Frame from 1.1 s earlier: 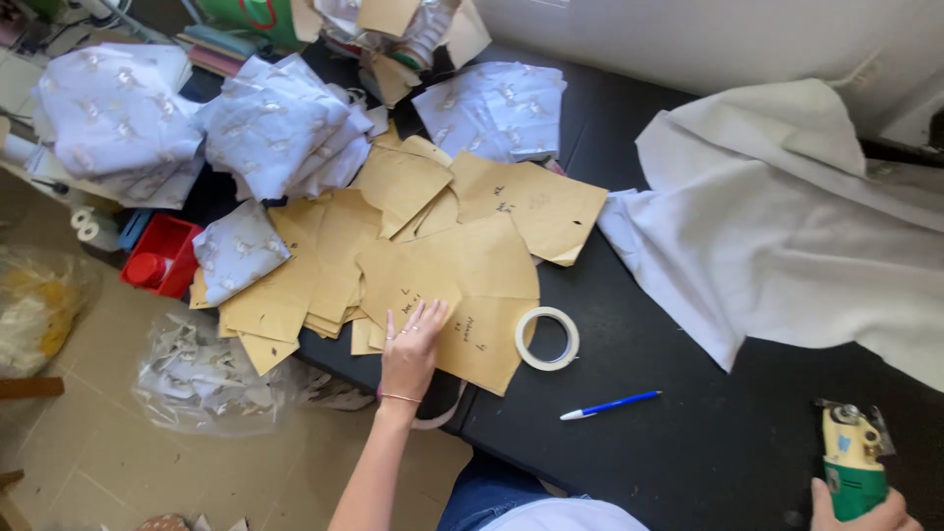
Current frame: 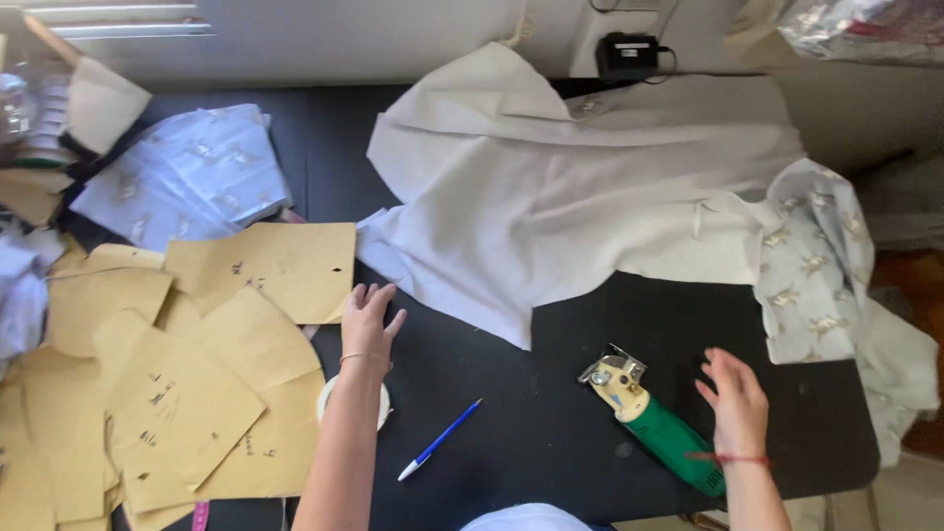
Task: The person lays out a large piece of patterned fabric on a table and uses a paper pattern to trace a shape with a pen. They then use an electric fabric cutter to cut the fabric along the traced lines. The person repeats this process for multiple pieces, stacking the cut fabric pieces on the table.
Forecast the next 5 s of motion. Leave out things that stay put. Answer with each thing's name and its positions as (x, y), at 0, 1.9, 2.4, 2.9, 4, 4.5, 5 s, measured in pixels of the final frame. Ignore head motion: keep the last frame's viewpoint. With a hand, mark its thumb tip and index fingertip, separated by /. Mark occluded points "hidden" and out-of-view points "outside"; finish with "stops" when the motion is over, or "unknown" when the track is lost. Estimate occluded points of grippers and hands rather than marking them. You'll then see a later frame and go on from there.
large dinosaur-print fabric: (605, 199) (616, 285) (589, 213) (580, 226) (570, 213) stops
left hand: (389, 287)/(361, 285) outside/(369, 521) (376, 146)/(364, 156) (350, 123)/(342, 132) (470, 198)/(451, 169) (399, 319)/(404, 296) (299, 459)/(285, 382)

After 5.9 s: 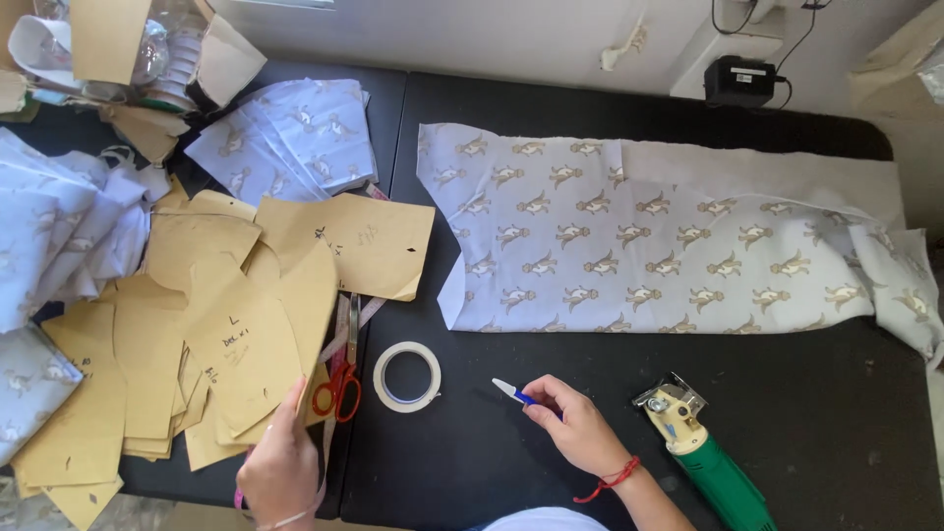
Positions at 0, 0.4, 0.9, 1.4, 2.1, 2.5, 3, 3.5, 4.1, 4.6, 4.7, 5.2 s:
blue pen with white cap: (521, 395) (603, 341) (652, 306) (660, 276) (661, 277) (659, 278) stops
brown paper sleeve pattern: (295, 339) (470, 267) (539, 232) (561, 232) (561, 229) (559, 229) (558, 234) (560, 232) (558, 232) (570, 236) (570, 240) (562, 237)
left hand: (298, 413)/(303, 383) (439, 313)/(421, 292) (495, 279)/(475, 266) (505, 287)/(471, 248) (496, 304)/(486, 284) (500, 312)/(494, 293) (502, 313)/(496, 289) (504, 318)/(496, 289) (475, 266)/(455, 238) (482, 244)/(484, 222) (485, 249)/(484, 224) (503, 245)/(512, 229)
right hand: (526, 407)/(522, 401) (573, 331)/(576, 307) (630, 283)/(640, 290) (634, 271)/(660, 259) (630, 272)/(653, 261) stops

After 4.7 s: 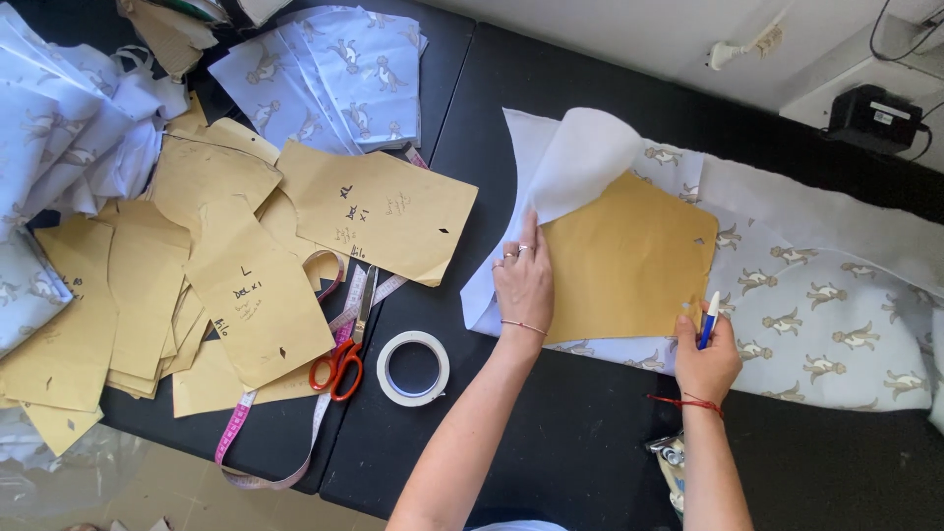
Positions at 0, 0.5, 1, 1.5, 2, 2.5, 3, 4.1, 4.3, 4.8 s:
blue pen with white cap: (708, 323) (705, 325) (709, 327) (649, 305) (549, 283) (564, 177) (637, 111) (765, 262) (752, 267) (758, 374)
left hand: (530, 256)/(536, 228) (550, 252)/(564, 238) (593, 316)/(599, 286) (601, 350)/(603, 312) (596, 351)/(601, 314) (590, 328)/(601, 294) (596, 316)/(602, 294) (702, 270)/(719, 239) (699, 314)/(729, 237) (670, 313)/(694, 274)
right hand: (685, 318)/(704, 306) (685, 315)/(706, 303) (687, 319)/(707, 307) (630, 302)/(613, 304) (525, 293)/(529, 296) (538, 184)/(539, 182) (608, 109)/(614, 113) (770, 235)/(770, 229) (757, 246)/(761, 236) (755, 343)/(754, 337)

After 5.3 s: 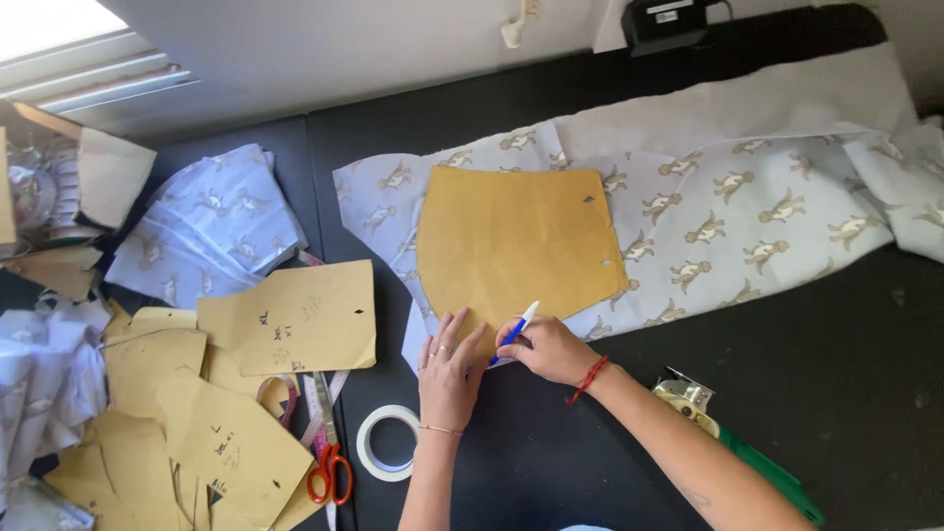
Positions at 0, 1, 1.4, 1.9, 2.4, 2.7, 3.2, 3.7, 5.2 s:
green electric fabric cutter: (733, 447) (733, 447) (733, 447) (733, 447) (733, 447) (733, 447) (712, 415) (734, 433) (673, 278)
blue pen with white cap: (513, 333) (798, 349) (805, 377) stops
brown paper sleeve pattern: (516, 248) (553, 370) outside outside outside outside hidden hidden hidden
left hand: (482, 358)/(484, 329) (488, 411)/(497, 383) (653, 510)/(666, 484) outside outside outside outside (613, 372)/(612, 334) (603, 359)/(607, 329)
right hand: (501, 349)/(502, 349) (790, 402)/(811, 397) outside outside outside outside (713, 503)/(748, 458) (733, 468)/(716, 447) (586, 299)/(624, 286)

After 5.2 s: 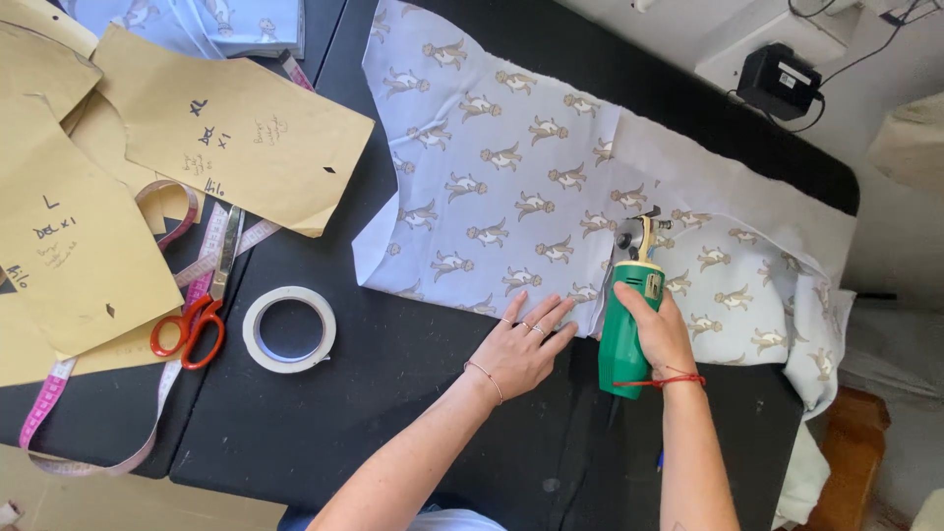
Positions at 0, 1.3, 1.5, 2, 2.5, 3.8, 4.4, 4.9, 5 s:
green electric fabric cutter: (631, 310) (665, 358) (610, 479) (558, 513) (520, 488) (466, 471) outside outside outside
dinosaur-print fabric sleeve piece: hidden (480, 300) (474, 336) (458, 330) (458, 330) (458, 330) (455, 336) (449, 324) (449, 324)
left hand: (553, 349)/(576, 325) (478, 495)/(484, 475) (458, 511)/(464, 503) (447, 516)/(465, 507) (446, 516)/(461, 505) outside (451, 528)/(456, 507) (510, 457)/(486, 375) (511, 460)/(486, 371)
right hand: (593, 289)/(617, 295) (646, 371)/(638, 350) (605, 522)/(606, 454) outside/(555, 501) outside/(512, 477) (451, 518)/(456, 459) outside outside outside

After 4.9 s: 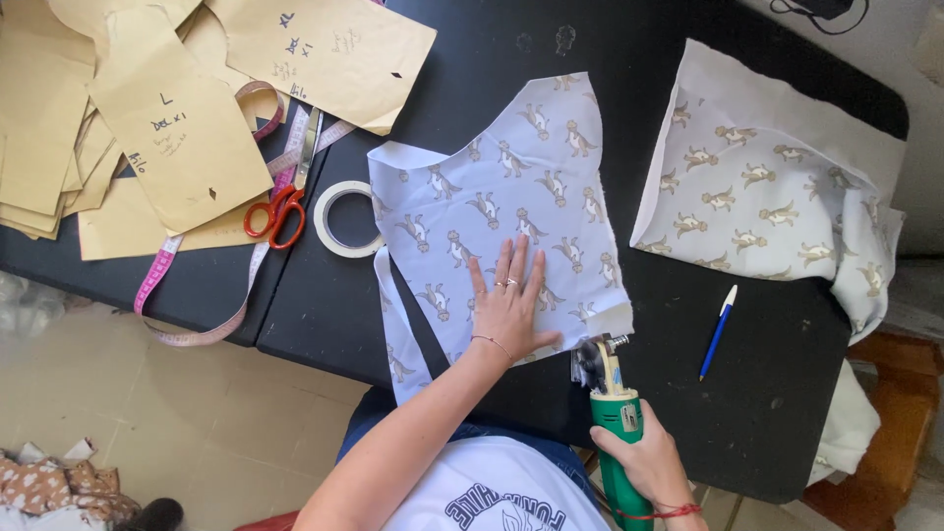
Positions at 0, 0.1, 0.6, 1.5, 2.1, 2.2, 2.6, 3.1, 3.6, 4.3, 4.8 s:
green electric fabric cutter: (617, 425) (614, 421) (613, 418) (609, 364) (607, 325) (606, 316) (608, 291) (611, 247) (620, 224) (716, 451) (510, 461)
dinosaur-print fabric sleeve piece: (504, 229) (504, 229) (504, 229) (504, 229) (504, 229) (504, 229) (504, 229) (504, 229) (492, 226) (584, 279) (578, 280)
left hand: (562, 340)/(542, 251) (562, 343)/(541, 251) (565, 349)/(542, 250) (562, 349)/(539, 250) (559, 349)/(538, 251) (559, 349)/(539, 251) (559, 348)/(539, 250) (560, 348)/(538, 249) (524, 361)/(538, 303) (622, 371)/(620, 336) (452, 336)/(463, 339)
right hand: (596, 430)/(612, 418) (593, 426)/(610, 414) (591, 425)/(609, 411) (584, 356)/(600, 346) (569, 314)/(600, 308) (570, 307)/(600, 302) (569, 281)/(601, 276) (565, 237)/(600, 234) (589, 228)/(610, 222) (683, 454)/(720, 433) (485, 458)/(511, 452)

